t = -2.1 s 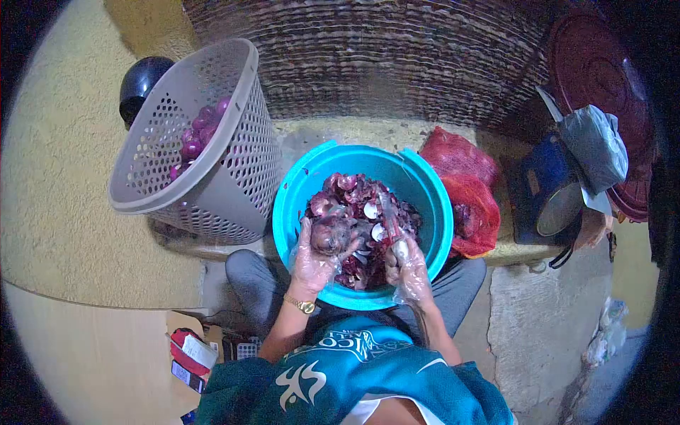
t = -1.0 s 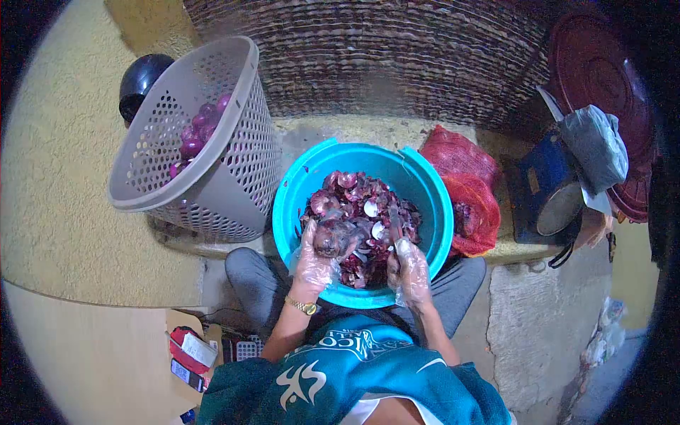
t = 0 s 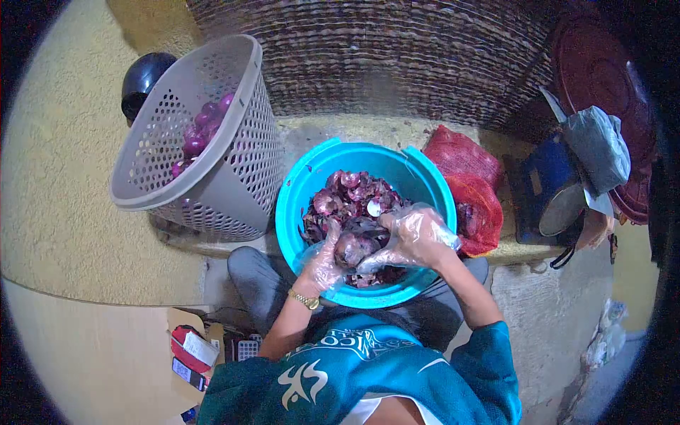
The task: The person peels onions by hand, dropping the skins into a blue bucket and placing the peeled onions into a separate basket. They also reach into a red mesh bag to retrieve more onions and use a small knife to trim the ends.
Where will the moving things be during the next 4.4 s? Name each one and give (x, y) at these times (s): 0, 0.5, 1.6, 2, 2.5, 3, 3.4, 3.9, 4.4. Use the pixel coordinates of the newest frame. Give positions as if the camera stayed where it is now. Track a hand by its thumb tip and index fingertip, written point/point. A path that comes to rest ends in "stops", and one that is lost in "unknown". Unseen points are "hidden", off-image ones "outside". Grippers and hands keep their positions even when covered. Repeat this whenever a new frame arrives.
left hand: (332, 219)/(363, 226) (332, 219)/(362, 221) (338, 216)/(366, 224) (339, 214)/(366, 223) (341, 214)/(365, 222) (343, 213)/(370, 224) (343, 213)/(369, 221) (347, 216)/(364, 216) (339, 217)/(350, 214)
right hand: (372, 262)/(383, 222) (376, 269)/(392, 230) (378, 270)/(401, 233) (381, 267)/(399, 230) (380, 269)/(396, 229) (379, 273)/(394, 232) (380, 268)/(394, 231) (375, 263)/(394, 227) (367, 258)/(391, 233)

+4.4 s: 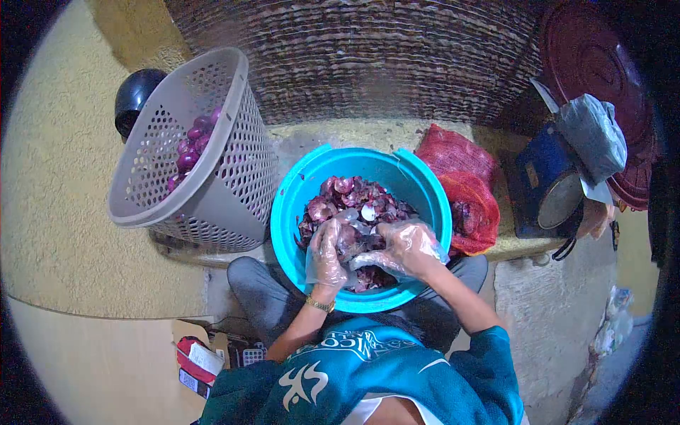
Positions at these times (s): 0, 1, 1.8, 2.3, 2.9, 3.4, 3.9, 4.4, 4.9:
large red onion: (350, 242) (348, 243) (347, 240) (349, 242) (345, 237) (347, 237) (350, 244) (339, 240) (335, 245)
small knife: (373, 240) (374, 244) (375, 239) (374, 230) (373, 238) (372, 237) (378, 241) (367, 241) (388, 240)
right hand: (361, 263)/(385, 237) (357, 265)/(377, 243) (360, 263)/(388, 240) (369, 253)/(391, 233) (353, 260)/(381, 245) (357, 255)/(380, 231) (364, 259)/(388, 241) (347, 253)/(372, 243) (377, 253)/(401, 242)

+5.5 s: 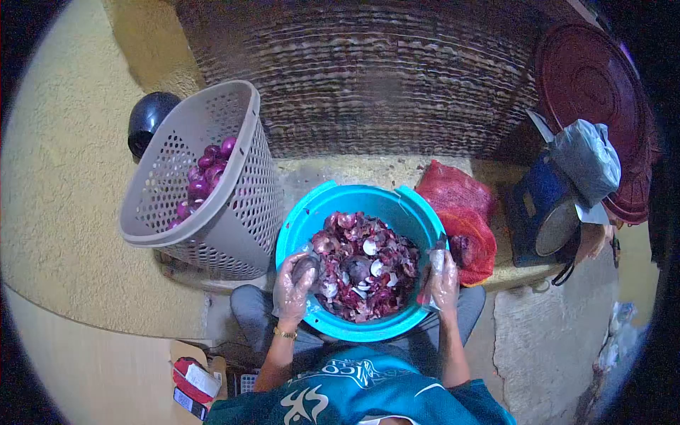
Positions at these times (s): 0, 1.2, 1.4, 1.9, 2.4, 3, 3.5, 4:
large red onion: (305, 271) (325, 271) (345, 281) (352, 281) (353, 283) (348, 276) stops
small knife: (439, 248) (435, 244) (408, 261) (371, 273) (371, 280) (382, 266) (381, 262) (376, 261)
left hand: (314, 271)/(306, 255) (304, 256)/(319, 251) (323, 259)/(342, 253) (332, 258)/(353, 254) (332, 258)/(357, 260) (325, 264)/(346, 257) (323, 261)/(347, 254) (324, 264)/(339, 253)
right hand: (436, 257)/(432, 254) (434, 256)/(434, 247) (410, 262)/(410, 253) (357, 305)/(378, 269) (359, 305)/(378, 274) (372, 277)/(383, 266) (378, 271)/(381, 260) (384, 266)/(383, 259)

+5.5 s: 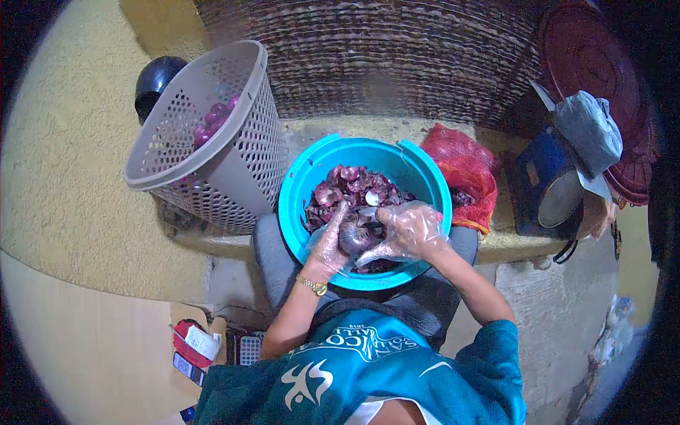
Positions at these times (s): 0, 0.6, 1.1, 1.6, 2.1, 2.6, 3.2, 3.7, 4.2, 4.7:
large red onion: (358, 236) (359, 234) (361, 236) (359, 234) (358, 231) (355, 229) (356, 228) (346, 222) (352, 221) (352, 218)
small knife: (371, 215) (372, 215) (374, 217) (375, 226) (376, 228) (375, 226) (379, 224) (371, 225) (374, 220) (378, 215)
left hand: (343, 204)/(365, 202) (347, 210)/(359, 207) (349, 212)/(362, 211) (347, 213)/(355, 206) (343, 212)/(354, 206) (345, 205)/(352, 202) (345, 208)/(362, 205) (325, 203)/(337, 197) (336, 203)/(352, 195) (334, 200)/(348, 195)
right hand: (370, 259)/(389, 221) (386, 232)/(388, 221) (382, 240)/(390, 224) (368, 249)/(387, 224) (363, 250)/(389, 228) (368, 245)/(387, 227) (365, 246)/(390, 223) (352, 240)/(376, 228) (360, 243)/(384, 220) (364, 222)/(372, 221)

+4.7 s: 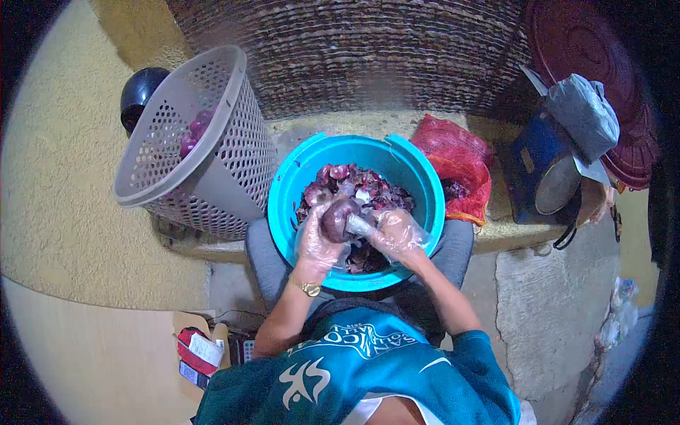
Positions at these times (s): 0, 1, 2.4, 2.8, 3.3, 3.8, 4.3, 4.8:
large red onion: (340, 220) (331, 218) (329, 218) (329, 210) (342, 212) (340, 224) (348, 233) (345, 231)
small knife: (367, 215) (350, 215) (380, 205) (381, 193) (378, 196) (362, 205) (363, 211) (360, 212)
left hand: (320, 203)/(335, 196) (322, 200)/(326, 189) (303, 202)/(324, 195) (304, 199)/(325, 194) (315, 194)/(337, 190) (314, 198)/(339, 198) (324, 202)/(352, 208) (328, 204)/(352, 209)
right hand: (352, 224)/(362, 221) (342, 225)/(348, 226) (368, 216)/(391, 205) (382, 206)/(380, 199) (368, 217)/(378, 195) (353, 235)/(372, 204) (352, 229)/(372, 214) (358, 236)/(373, 226)

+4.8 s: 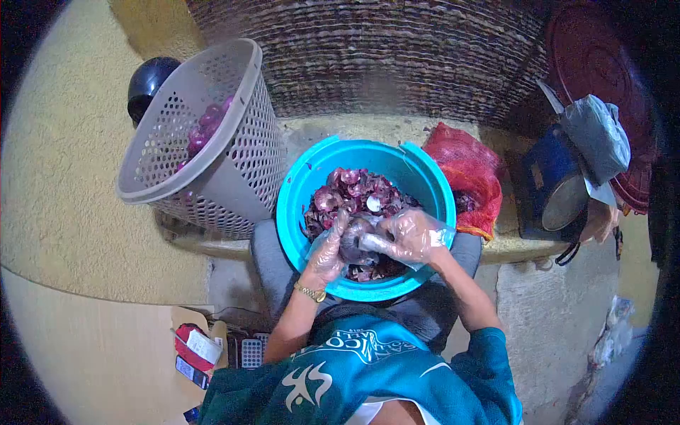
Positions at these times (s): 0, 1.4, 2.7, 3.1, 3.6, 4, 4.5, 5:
left hand: (341, 213)/(364, 218) (334, 210)/(363, 217) (346, 216)/(362, 216) (339, 215)/(350, 208) (337, 215)/(347, 210) (330, 217)/(338, 208) (334, 212)/(343, 207) (344, 215)/(351, 208)
right hand: (370, 247)/(385, 238) (370, 261)/(385, 226) (369, 257)/(381, 222) (368, 252)/(391, 233) (360, 246)/(374, 226) (359, 241)/(369, 240) (360, 249)/(385, 235) (362, 238)/(380, 233)

